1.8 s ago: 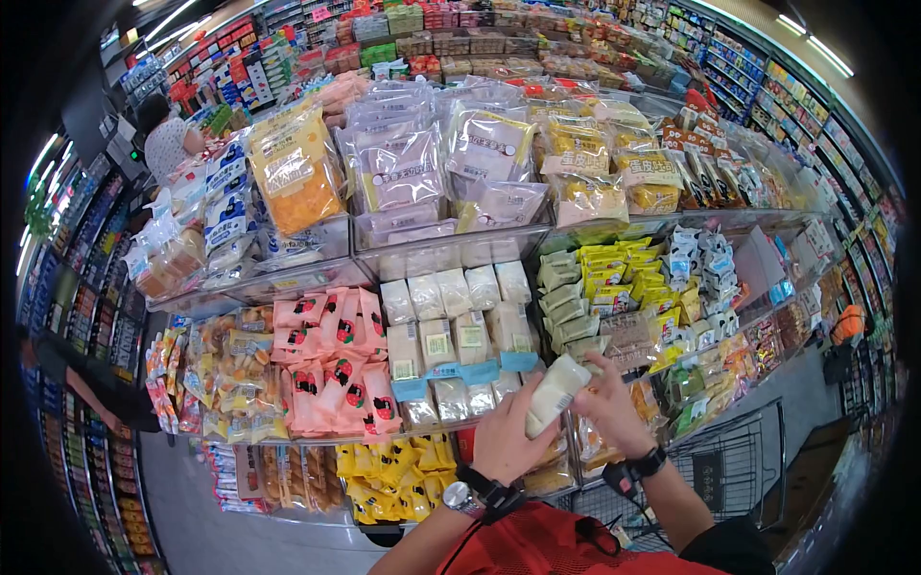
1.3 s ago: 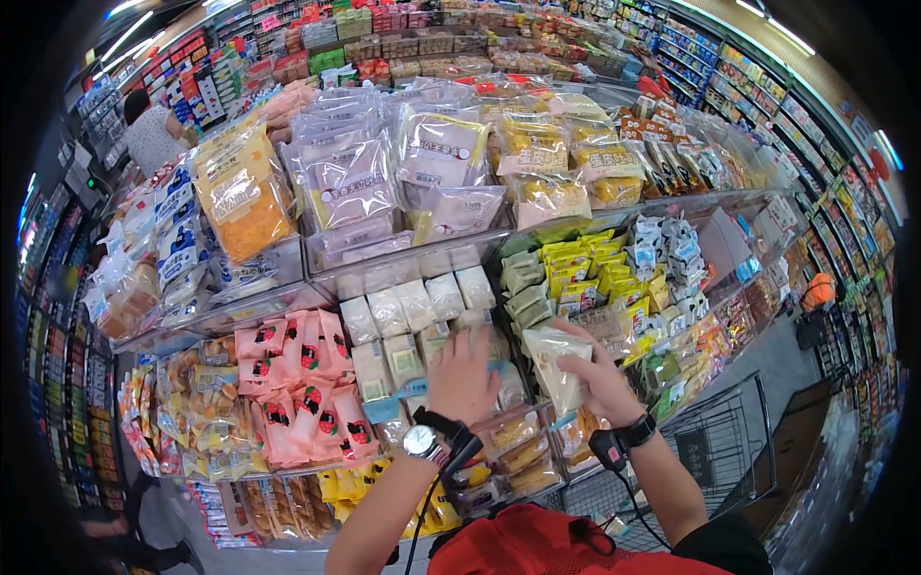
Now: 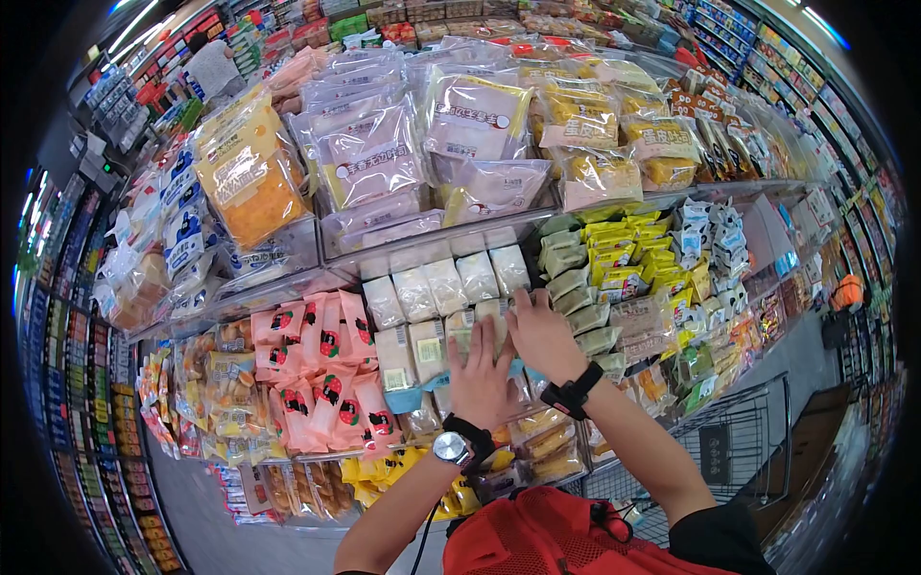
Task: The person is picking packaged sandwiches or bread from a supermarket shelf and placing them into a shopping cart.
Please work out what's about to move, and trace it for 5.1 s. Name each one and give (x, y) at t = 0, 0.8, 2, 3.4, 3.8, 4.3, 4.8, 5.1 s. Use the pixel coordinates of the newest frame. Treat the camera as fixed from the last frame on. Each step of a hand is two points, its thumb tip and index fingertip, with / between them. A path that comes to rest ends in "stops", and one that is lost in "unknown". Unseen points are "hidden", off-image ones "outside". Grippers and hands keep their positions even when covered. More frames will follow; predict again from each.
wrapped triangular sandwich with blue edge: hidden hidden (656, 498) (670, 522) (620, 522) (504, 522) (440, 413) (437, 413)
left hand: (511, 381)/(505, 331) (473, 390)/(450, 329) (558, 547)/(550, 544) (681, 528)/(675, 507) (624, 514)/(605, 504) (503, 514)/(500, 509) (443, 525)/(443, 520) (444, 524)/(442, 517)
right hand: (508, 313)/(521, 298) (479, 358)/(482, 312) (624, 514)/(624, 518) (676, 526)/(651, 515) (628, 544)/(645, 494) (533, 527)/(522, 512) (454, 440)/(460, 399) (444, 436)/(444, 392)

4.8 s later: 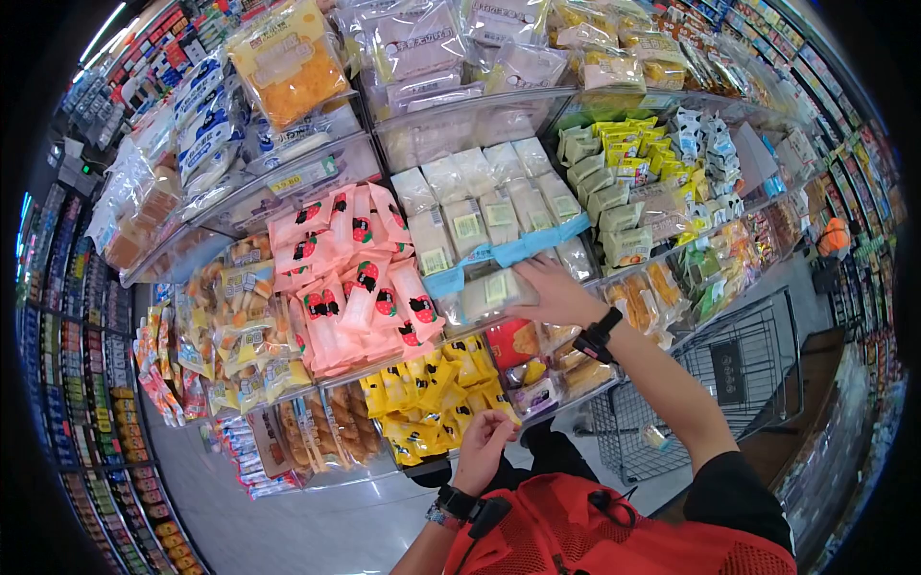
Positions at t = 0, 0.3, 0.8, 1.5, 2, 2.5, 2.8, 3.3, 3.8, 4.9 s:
wrapped triangular sandwich with blue edge: (655, 437) (655, 437) (655, 437) (655, 437) (652, 421) (670, 433) (674, 439) (589, 370) (539, 283) (538, 277)
left hand: (509, 421)/(506, 417) (506, 421)/(503, 415) (528, 407)/(525, 400) (628, 432)/(623, 436) (659, 422)/(655, 422) (718, 395)/(723, 367) (709, 411)/(721, 384) (631, 367)/(615, 327) (501, 303)/(507, 257) (500, 297)/(503, 250)
right hand: (511, 311)/(512, 265) (498, 311)/(493, 263) (521, 300)/(517, 259) (677, 415)/(684, 411) (674, 415)/(679, 408) (715, 409)/(701, 417) (724, 399)/(698, 421) (633, 372)/(626, 329) (574, 281)/(564, 242) (589, 264)/(577, 231)

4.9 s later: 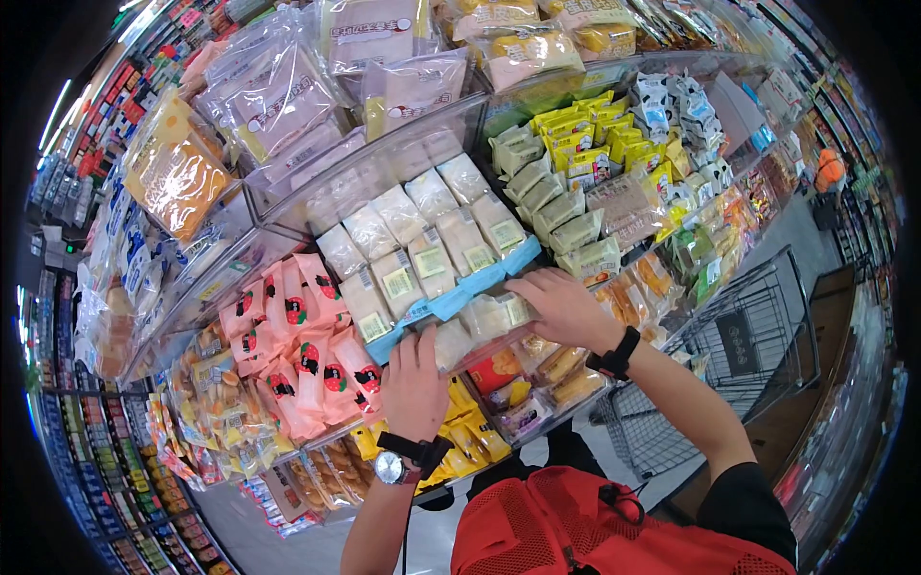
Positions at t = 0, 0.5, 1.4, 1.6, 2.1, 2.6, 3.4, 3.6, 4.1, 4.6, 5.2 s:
wrapped triangular sandwich with blue edge: (446, 344) (445, 347) (440, 342) (430, 354) stops
wrapped triangular sandwich with blue edge: (691, 377) (691, 377) (691, 377) (691, 377) (691, 377) (699, 373) (692, 410) (637, 416) (427, 272) (349, 246) (366, 231)
left hand: (436, 370)/(429, 324) (437, 369)/(428, 326) (464, 370)/(438, 326) (496, 390)/(485, 381) (647, 445)/(643, 439) (662, 432)/(655, 430) (734, 413)/(722, 373) (666, 444)/(660, 397) (477, 487)/(462, 456) (470, 502)/(463, 483) (519, 467)/(517, 448)
right hand: (534, 315)/(513, 284) (535, 313)/(506, 291) (541, 318)/(527, 273) (591, 354)/(590, 322) (700, 383)/(703, 383) (702, 365)/(711, 372) (709, 421)/(714, 379) (660, 438)/(661, 379) (448, 338)/(432, 262) (346, 273)/(325, 226) (449, 248)/(452, 236)

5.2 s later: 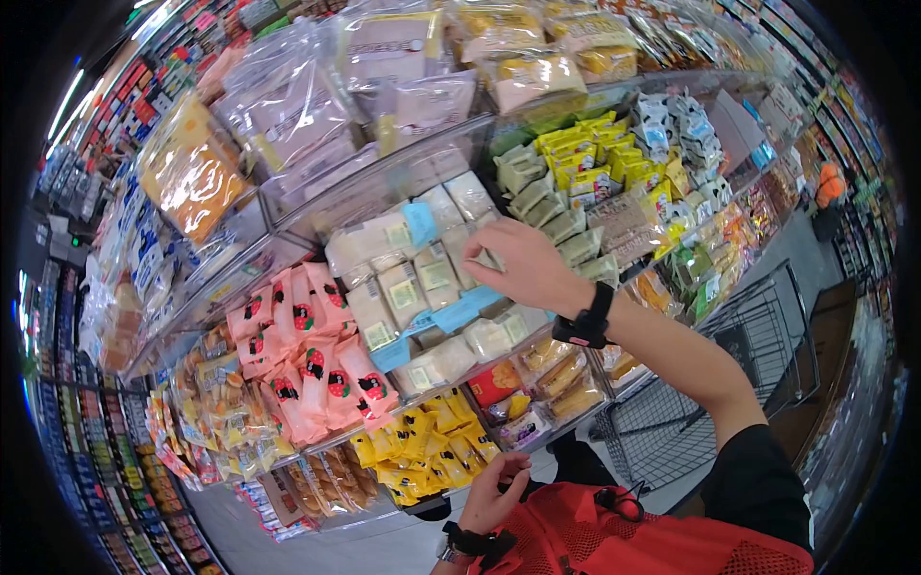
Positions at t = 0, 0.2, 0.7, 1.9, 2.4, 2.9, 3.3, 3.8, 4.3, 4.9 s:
wrapped triangular sandwich with blue edge: (380, 240) (380, 240) (395, 224) (390, 220) (393, 236) (396, 233) (392, 227) hidden hidden (391, 249)
wrapped triangular sandwich with blue edge: (680, 372) (680, 372) (680, 372) (680, 372) (680, 372) (680, 372) (680, 372) (680, 372) (699, 376) (730, 383)
left hand: (524, 474)/(521, 456) (528, 444)/(521, 426) (398, 236)/(404, 195) (393, 232)/(396, 191) (393, 253)/(401, 205) (410, 253)/(419, 197) (416, 245)/(421, 197) unknown
right hand: (468, 257)/(472, 246) (574, 285)/(582, 275) (691, 408)/(693, 409) (673, 422)/(675, 422) (672, 430)/(674, 431) (677, 429)/(678, 430) (692, 422)/(691, 424) unknown

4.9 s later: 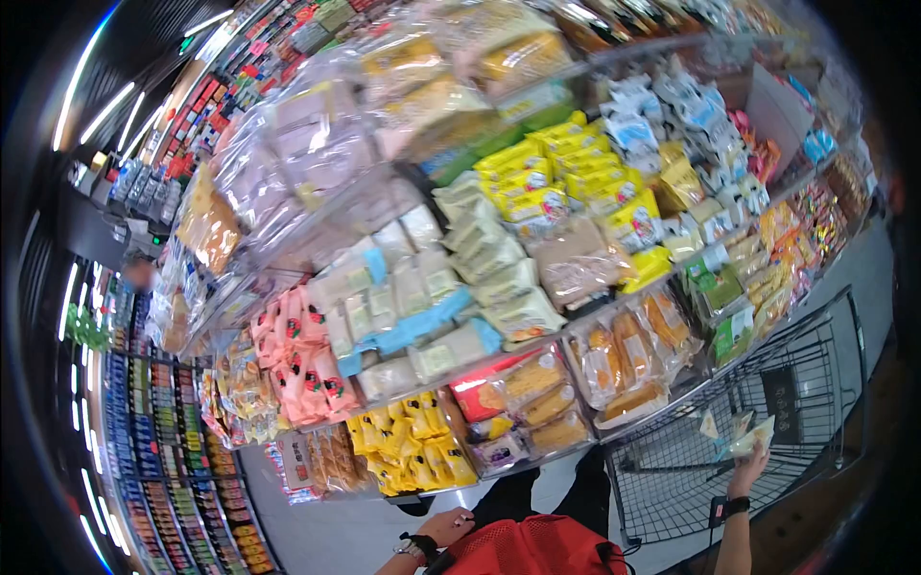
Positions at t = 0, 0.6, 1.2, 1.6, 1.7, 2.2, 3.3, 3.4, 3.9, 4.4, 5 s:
wrapped triangular sandwich with blue edge: (387, 379) (387, 379) (387, 379) (387, 379) (387, 379) (387, 379) (399, 363) stops
wrapped triangular sandwich with blue edge: (753, 437) (394, 277) (402, 248) (414, 240) stops
left hand: (472, 521)/(469, 514) (411, 520)/(413, 515) (402, 511)/(407, 505) (404, 505)/(406, 500) (405, 505)/(407, 500) (360, 454)/(360, 436) (365, 371)/(354, 341) (368, 377)/(354, 342) (372, 383)/(362, 343) (368, 387)/(362, 349) (367, 382)/(353, 352)
right hand: (759, 439)/(760, 435) (334, 309)/(315, 275) (350, 283)/(333, 255) (408, 378)/(390, 343) (416, 371)/(396, 335) (404, 356)/(414, 330) (432, 373)/(402, 334) (435, 369)/(403, 335) (446, 361)/(412, 340) (438, 363)/(404, 325) (420, 368)/(401, 327)

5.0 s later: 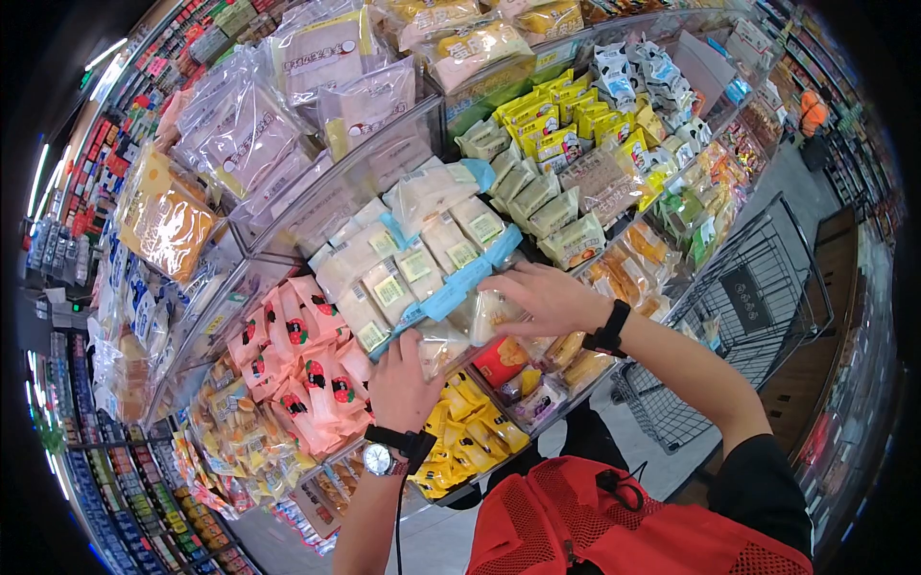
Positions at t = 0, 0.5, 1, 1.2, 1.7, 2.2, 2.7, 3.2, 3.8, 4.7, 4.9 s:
wrapped triangular sandwich with blue edge: (494, 310) (490, 312) (498, 306) (493, 319) (494, 320) (485, 319) (487, 327) (495, 330) (484, 329) (515, 312) (518, 314)
left hand: (437, 367)/(413, 334) (450, 374)/(428, 340) (444, 364)/(412, 331) (439, 361)/(397, 334) (435, 355)/(399, 321) (443, 372)/(423, 333) (450, 379)/(428, 336) (461, 382)/(429, 353) (442, 378)/(427, 334) (450, 372)/(444, 332) (447, 364)/(421, 333)
right hand: (509, 323)/(484, 279) (511, 326)/(490, 284) (523, 324)/(512, 281) (521, 329)/(509, 288) (514, 332)/(489, 293) (512, 321)/(480, 289) (516, 336)/(498, 297) (520, 341)/(507, 298) (506, 334)/(477, 294) (541, 310)/(520, 285) (545, 319)/(528, 285)

